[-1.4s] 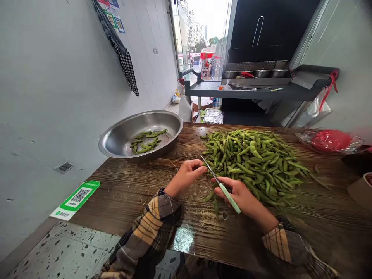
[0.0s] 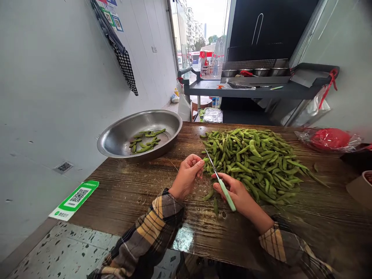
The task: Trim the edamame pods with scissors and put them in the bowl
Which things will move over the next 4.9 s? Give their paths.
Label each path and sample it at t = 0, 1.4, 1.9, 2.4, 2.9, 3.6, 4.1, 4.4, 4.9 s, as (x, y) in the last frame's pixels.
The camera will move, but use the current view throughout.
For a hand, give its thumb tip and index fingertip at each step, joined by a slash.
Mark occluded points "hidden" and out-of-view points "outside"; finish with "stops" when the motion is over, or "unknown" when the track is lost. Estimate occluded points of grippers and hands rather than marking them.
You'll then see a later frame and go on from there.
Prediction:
scissors with mint green handles: (219, 180) (223, 177) (222, 178) (219, 179) (219, 179) (218, 180) (228, 171) (226, 173) (220, 176)
green edamame pod: hidden (204, 158) (209, 165) (205, 164) (199, 159) (200, 161) hidden hidden hidden
left hand: (207, 161)/(201, 164) (203, 162)/(200, 164) (210, 167)/(206, 170) (210, 167)/(204, 171) (202, 159)/(198, 161) (205, 160)/(201, 163) (194, 163)/(194, 160) (198, 168)/(200, 166) (203, 161)/(200, 160)
right hand: (213, 184)/(211, 179) (219, 181)/(214, 176) (216, 184)/(212, 178) (214, 183)/(212, 181) (214, 184)/(210, 179) (211, 185)/(209, 182) (223, 174)/(219, 170) (220, 176)/(216, 173) (215, 182)/(212, 178)

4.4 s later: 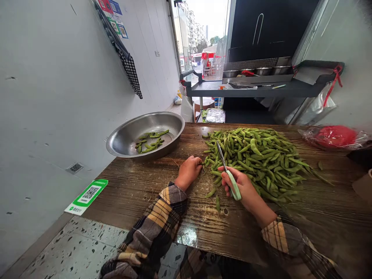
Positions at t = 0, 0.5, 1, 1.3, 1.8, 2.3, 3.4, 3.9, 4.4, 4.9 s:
scissors with mint green handles: (227, 170) (221, 174) (220, 179) (220, 179) (219, 180) (218, 181) (219, 178) (241, 161) (234, 164) (223, 177)
green edamame pod: hidden (204, 159) (205, 162) (205, 162) (205, 164) (203, 164) (206, 161) (202, 170) hidden hidden
green edamame pod: hidden hidden hidden hidden hidden hidden hidden hidden (214, 170) (204, 162)
left hand: (201, 167)/(203, 165) (205, 159)/(202, 158) (209, 162)/(205, 164) (208, 162)/(204, 164) (208, 164)/(206, 169) (208, 166)/(204, 169) (209, 162)/(205, 162) (208, 161)/(208, 164) (216, 174)/(214, 174) (207, 159)/(209, 163)
right hand: (221, 174)/(218, 170) (216, 179)/(213, 175) (214, 186)/(212, 175) (214, 187)/(213, 176) (213, 185)/(211, 179) (214, 187)/(211, 185) (214, 183)/(212, 177) (236, 164)/(231, 160) (229, 168)/(225, 164) (217, 185)/(214, 173)

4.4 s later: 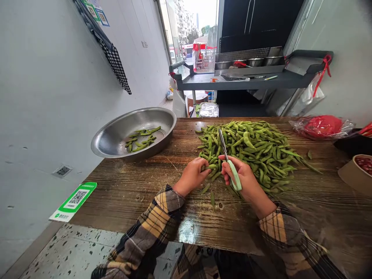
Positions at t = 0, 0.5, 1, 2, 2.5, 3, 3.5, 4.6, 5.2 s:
scissors with mint green handles: (227, 160) (217, 173) (216, 174) (216, 172) (216, 172) (215, 172) (225, 162) (216, 175) (231, 156)
green edamame pod: (208, 166) (197, 159) (201, 160) (194, 153) (199, 156) (199, 156) hidden hidden hidden
green edamame pod: (206, 188) (206, 188) (206, 188) (206, 188) (206, 188) (206, 188) (206, 188) (202, 163) (198, 166)
left hand: (210, 170)/(208, 170) (199, 156)/(202, 160) (203, 159)/(200, 160) (191, 151)/(187, 153) (200, 156)/(194, 157) (198, 154)/(193, 156) (210, 179)/(207, 177) (205, 161)/(202, 163) (210, 170)/(209, 169)
right hand: (222, 164)/(219, 159) (211, 181)/(208, 169) (210, 184)/(209, 169) (210, 179)/(208, 170) (209, 180)/(207, 171) (209, 177)/(207, 174) (220, 166)/(217, 162) (210, 183)/(207, 171) (228, 161)/(221, 158)

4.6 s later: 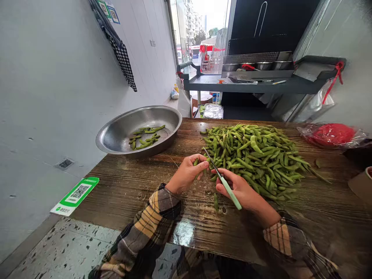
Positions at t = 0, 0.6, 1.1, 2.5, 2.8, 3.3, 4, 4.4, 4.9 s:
scissors with mint green handles: (221, 177) (238, 159) (235, 161) (244, 159) (229, 167) (222, 177) (219, 179) (221, 175) (220, 175)
green edamame pod: (216, 201) (216, 201) (214, 192) (221, 163) (217, 165) (208, 164) (205, 165) (199, 156) (204, 158)
left hand: (211, 163)/(207, 165) (215, 172)/(214, 171) (214, 197)/(219, 197) (219, 167)/(217, 166) (219, 167)/(220, 168) (210, 161)/(206, 167) (208, 166)/(203, 170) (201, 155)/(197, 155) (206, 157)/(201, 157)
right hand: (214, 186)/(211, 173) (235, 164)/(227, 160) (233, 164)/(226, 160) (231, 164)/(235, 156) (217, 173)/(219, 165) (215, 186)/(212, 173) (214, 186)/(211, 181) (214, 182)/(211, 176) (214, 183)/(211, 173)

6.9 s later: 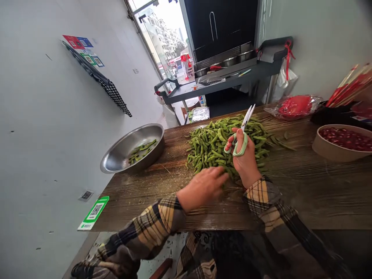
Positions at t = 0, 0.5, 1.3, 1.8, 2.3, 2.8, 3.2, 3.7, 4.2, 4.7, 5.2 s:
scissors with mint green handles: (242, 131) (236, 132) (227, 136) (225, 138) (221, 140) (216, 143) (201, 163) (198, 172) stops
green edamame pod: hidden hidden hidden (201, 146) (190, 162) (192, 157) (184, 157) (180, 161) (183, 162) (181, 163) (186, 165)
left hand: (223, 189)/(230, 177) (201, 155)/(206, 152) (208, 162)/(211, 154) (200, 150)/(201, 151) (194, 162)/(193, 161) (190, 152)/(195, 157) (179, 156)/(185, 160) (181, 162)/(183, 165) (184, 163)/(183, 169) (183, 164)/(183, 169) (187, 167)/(186, 171)
right hand: (240, 129)/(233, 130) (230, 132)/(226, 133) (222, 138)/(220, 138) (219, 139)/(217, 139) (215, 142)/(214, 142) (211, 145)/(210, 144) (194, 169)/(195, 160) (196, 181)/(193, 166) (194, 180)/(192, 167) (192, 180)/(193, 173) (192, 178)/(195, 179)

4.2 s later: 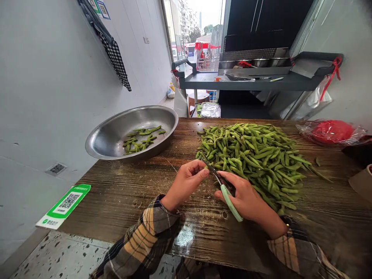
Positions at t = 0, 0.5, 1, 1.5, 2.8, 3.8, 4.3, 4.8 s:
scissors with mint green handles: (221, 184) (221, 185) (222, 183) (225, 177) (228, 173) (245, 161) (235, 168) (226, 176)
green edamame pod: (208, 167) (204, 168) (206, 169) (202, 163) (201, 162) hidden hidden hidden
green edamame pod: hidden hidden hidden hidden hidden (224, 162) (207, 162) (208, 165)
left hand: (211, 170)/(206, 176) (208, 171)/(204, 176) (208, 173)/(204, 177) (202, 165)/(198, 162) (203, 163)/(199, 162) (223, 165)/(225, 165) (213, 166)/(212, 160) (212, 163)/(211, 167)
right hand: (217, 193)/(213, 174) (216, 193)/(212, 182) (217, 191)/(213, 189) (223, 182)/(215, 178) (222, 179)/(217, 172) (239, 165)/(233, 158) (227, 174)/(223, 165) (221, 185)/(218, 169)

